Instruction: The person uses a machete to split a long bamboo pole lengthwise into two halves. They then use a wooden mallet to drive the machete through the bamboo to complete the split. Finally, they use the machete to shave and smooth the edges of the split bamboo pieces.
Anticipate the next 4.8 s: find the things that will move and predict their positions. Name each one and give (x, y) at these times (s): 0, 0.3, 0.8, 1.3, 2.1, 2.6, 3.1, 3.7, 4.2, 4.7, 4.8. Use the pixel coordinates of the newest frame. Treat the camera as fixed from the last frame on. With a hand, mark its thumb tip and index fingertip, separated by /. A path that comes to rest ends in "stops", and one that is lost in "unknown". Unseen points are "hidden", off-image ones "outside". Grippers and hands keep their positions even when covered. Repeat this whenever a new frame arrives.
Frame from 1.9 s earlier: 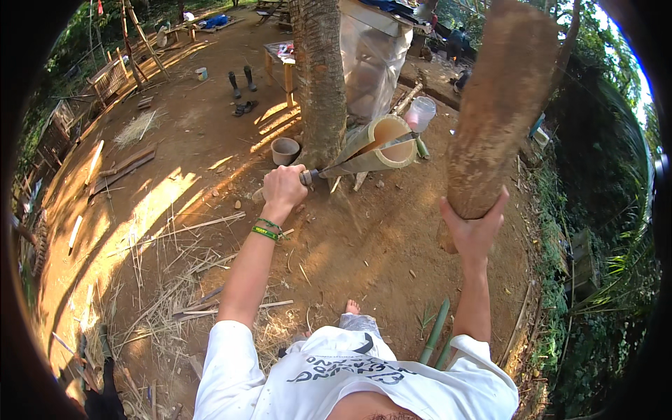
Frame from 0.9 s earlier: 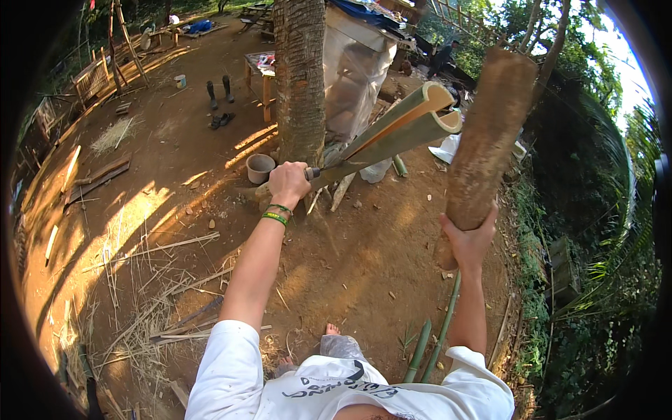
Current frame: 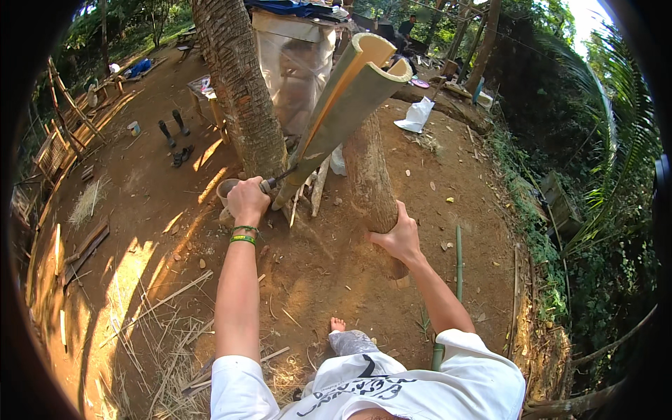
machete with wooden handle: (279, 177) (273, 168) (274, 166) (276, 164) (285, 164) (267, 159) (280, 163) (290, 200) (280, 170) stops
wooden log mallet: (374, 189) (380, 186) (436, 120) (422, 108) (416, 146) (366, 216) (344, 215) (327, 193) (363, 247) (389, 171) (353, 188)
long green bamboo pole / half: (315, 145) (311, 131) (315, 131) (314, 134) (328, 132) (303, 122) (338, 124) (358, 170) (340, 130) stops
left hand: (258, 190)/(261, 186) (253, 180)/(255, 178) (255, 178)/(258, 174) (255, 174)/(258, 173) (261, 173)/(263, 171) (243, 176)/(242, 172) (262, 173)/(262, 170) (277, 202)/(276, 199) (263, 182)/(264, 179) (253, 182)/(257, 178) (255, 182)/(257, 179)
right hand: (369, 235)/(389, 202) (373, 239)/(398, 207) (368, 187)/(403, 164) (374, 159)/(409, 135) (355, 181)/(384, 165) (360, 268)/(376, 237) (338, 276)/(354, 236) (321, 228)/(333, 192) (358, 291)/(374, 255) (358, 184)/(381, 159) (346, 196)/(363, 172)

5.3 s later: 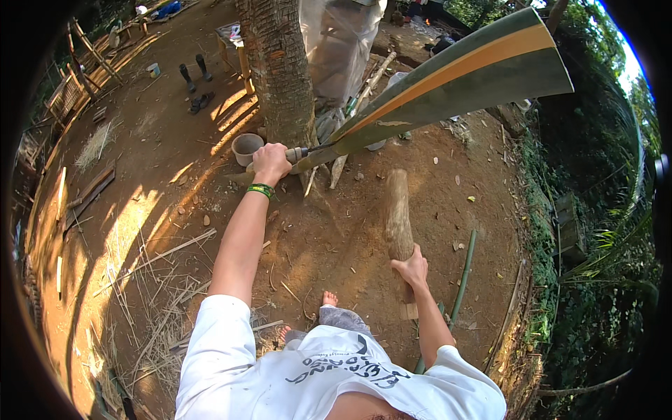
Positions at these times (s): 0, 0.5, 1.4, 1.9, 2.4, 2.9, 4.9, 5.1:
machete with wooden handle: (310, 150) (295, 148) (282, 134) (287, 208) (293, 340) stops
wooden log mallet: (400, 237) (429, 256) hidden hidden (399, 301) stops
long green bamboo pole / half: (394, 113) (362, 116) (314, 79) (398, 348) (329, 361) (309, 357) (309, 335) (308, 333)
left hand: (281, 163)/(284, 157) (276, 164)/(279, 158) (270, 161)/(272, 153) (268, 231)/(269, 226) (307, 361)/(299, 353) (319, 409)/(323, 406) outside outside
right hand: (394, 262)/(413, 245) (428, 284)/(445, 273) (464, 225)/(464, 217) (449, 408)/(442, 356) outside/(353, 413) outside (325, 401)/(323, 405) (323, 401)/(322, 404)

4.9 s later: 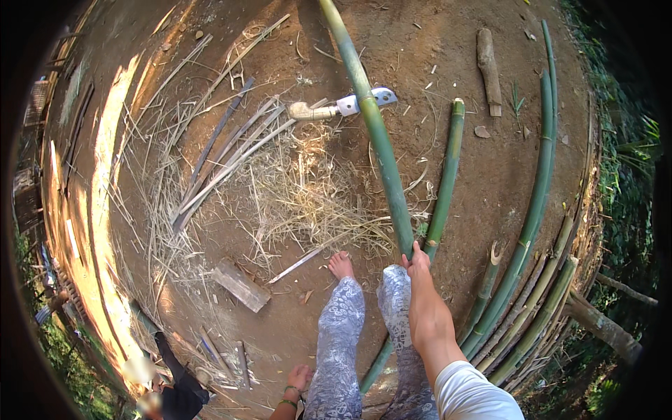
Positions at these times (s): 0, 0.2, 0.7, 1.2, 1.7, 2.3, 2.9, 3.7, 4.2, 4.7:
long green bamboo pole / half: (373, 118) (371, 115) (376, 122) (373, 114) (371, 118) (372, 130) (380, 120) (394, 75) (175, 201) (166, 181)
left hand: (306, 364)/(306, 363) (298, 353)/(300, 351) (295, 359)/(295, 356) (294, 363)/(292, 360) (295, 353)/(293, 349) (405, 253)/(387, 256) (423, 246)/(411, 248) (452, 319)/(424, 292) (253, 383)/(302, 377) (215, 379)/(278, 365)
right hand: (416, 239)/(412, 247) (412, 239)/(410, 247) (414, 240)/(413, 247) (415, 240)/(415, 251) (413, 241)/(415, 255) (413, 244)/(413, 254) (427, 257)/(415, 261) (439, 367)/(436, 359) outside (381, 401)/(390, 381)

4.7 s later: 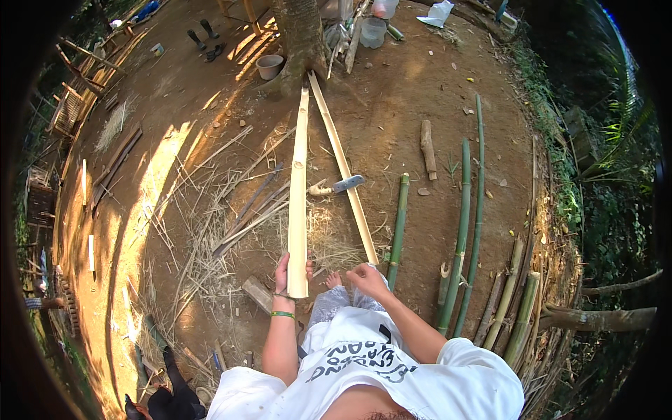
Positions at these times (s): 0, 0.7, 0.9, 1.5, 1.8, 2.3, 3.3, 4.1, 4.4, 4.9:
machete with wooden handle: (338, 187) (338, 187) (338, 187) (339, 191) (347, 197) (370, 219) (417, 204) (426, 148) (460, 114) (466, 85)
long green bamboo pole / half: (298, 184) (294, 192) (293, 221) (281, 255) (288, 233) (270, 212) (306, 166) (371, 124) (396, 104) (393, 74)
long split bamboo half: (345, 171) (345, 171) (345, 171) (345, 171) (345, 171) (352, 192) (373, 146) (375, 126) stops
left hand: (285, 253)/(309, 251) (293, 298)/(301, 307) (306, 333)/(301, 338) (302, 329)/(307, 342) (312, 320)/(309, 326) (298, 312)/(295, 315) (293, 263)/(314, 271) (363, 160)/(374, 174) (386, 123)/(395, 133) (396, 104)/(374, 89)
right hand: (348, 273)/(353, 275) (350, 247)/(358, 251) (334, 215)/(335, 222) (328, 198)/(333, 203) (343, 212)/(353, 212) (370, 236)/(375, 232) (411, 226)/(417, 227) (400, 214)/(401, 189) (420, 165)/(421, 145) (412, 126)/(421, 115)

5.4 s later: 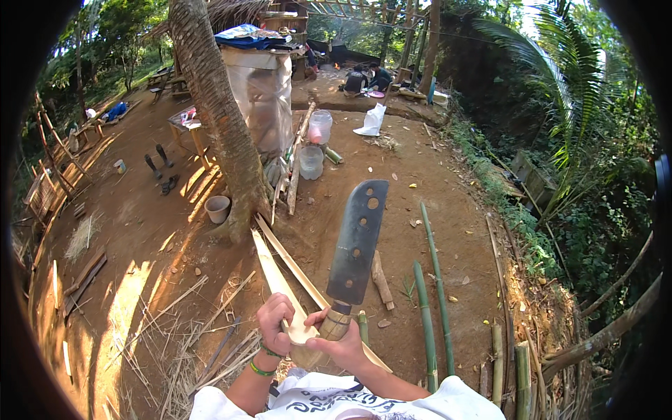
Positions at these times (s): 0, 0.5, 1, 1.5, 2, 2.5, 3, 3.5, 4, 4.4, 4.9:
machete with wooden handle: (348, 279) (351, 285) (355, 293) (360, 290) (347, 278) (337, 276) (359, 281) (303, 289) (291, 294) (288, 302) (290, 304)
long green bamboo pole / half: (275, 278) (277, 272) (274, 267) (278, 260) (285, 265) (282, 268) (273, 259) (266, 257) (264, 261) (255, 272) (266, 288)
left hand: (284, 336)/(286, 321) (299, 325)/(290, 317) (310, 317)/(296, 310) (330, 306)/(317, 300) (295, 303)/(277, 270) (305, 282)/(282, 261) (272, 261)/(278, 245) (264, 260)/(276, 245) (264, 264)/(272, 248) (266, 277)/(252, 255) (275, 308)/(266, 292)
right hand: (304, 340)/(317, 317) (308, 339)/(321, 317) (308, 337)/(320, 321) (307, 332)/(320, 316) (300, 317)/(313, 303) (287, 316)/(299, 301) (329, 333)/(339, 315) (310, 357)/(315, 342) (304, 359)/(311, 347) (303, 360)/(309, 346) (309, 365)/(313, 349)

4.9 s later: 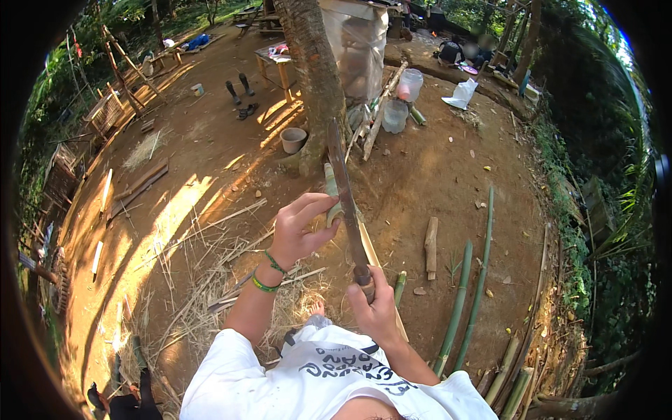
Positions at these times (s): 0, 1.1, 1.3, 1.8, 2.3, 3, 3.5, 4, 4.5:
machete with wooden handle: (351, 220) (377, 230) (375, 228) (372, 231) (364, 228) (367, 228) (373, 215) (356, 217) (356, 219)
long green bamboo pole / half: (333, 196) (356, 193) (354, 190) (350, 188) (345, 181) (346, 189) (340, 178) (333, 180) (333, 180)
left hand: (335, 220)/(333, 199) (359, 226)/(359, 199) (355, 223)/(357, 201) (350, 203)/(347, 193) (346, 196)/(344, 187) (352, 193)/(355, 180) (342, 178)/(336, 175) (338, 185)/(331, 178) (335, 184)/(331, 179)
right hand: (347, 286)/(356, 273) (365, 290)/(371, 280) (366, 291)/(372, 281) (359, 292)/(364, 283) (353, 290)/(359, 282) (358, 284)/(364, 278) (361, 276)/(368, 270) (351, 279)/(360, 271) (351, 281)/(360, 275)

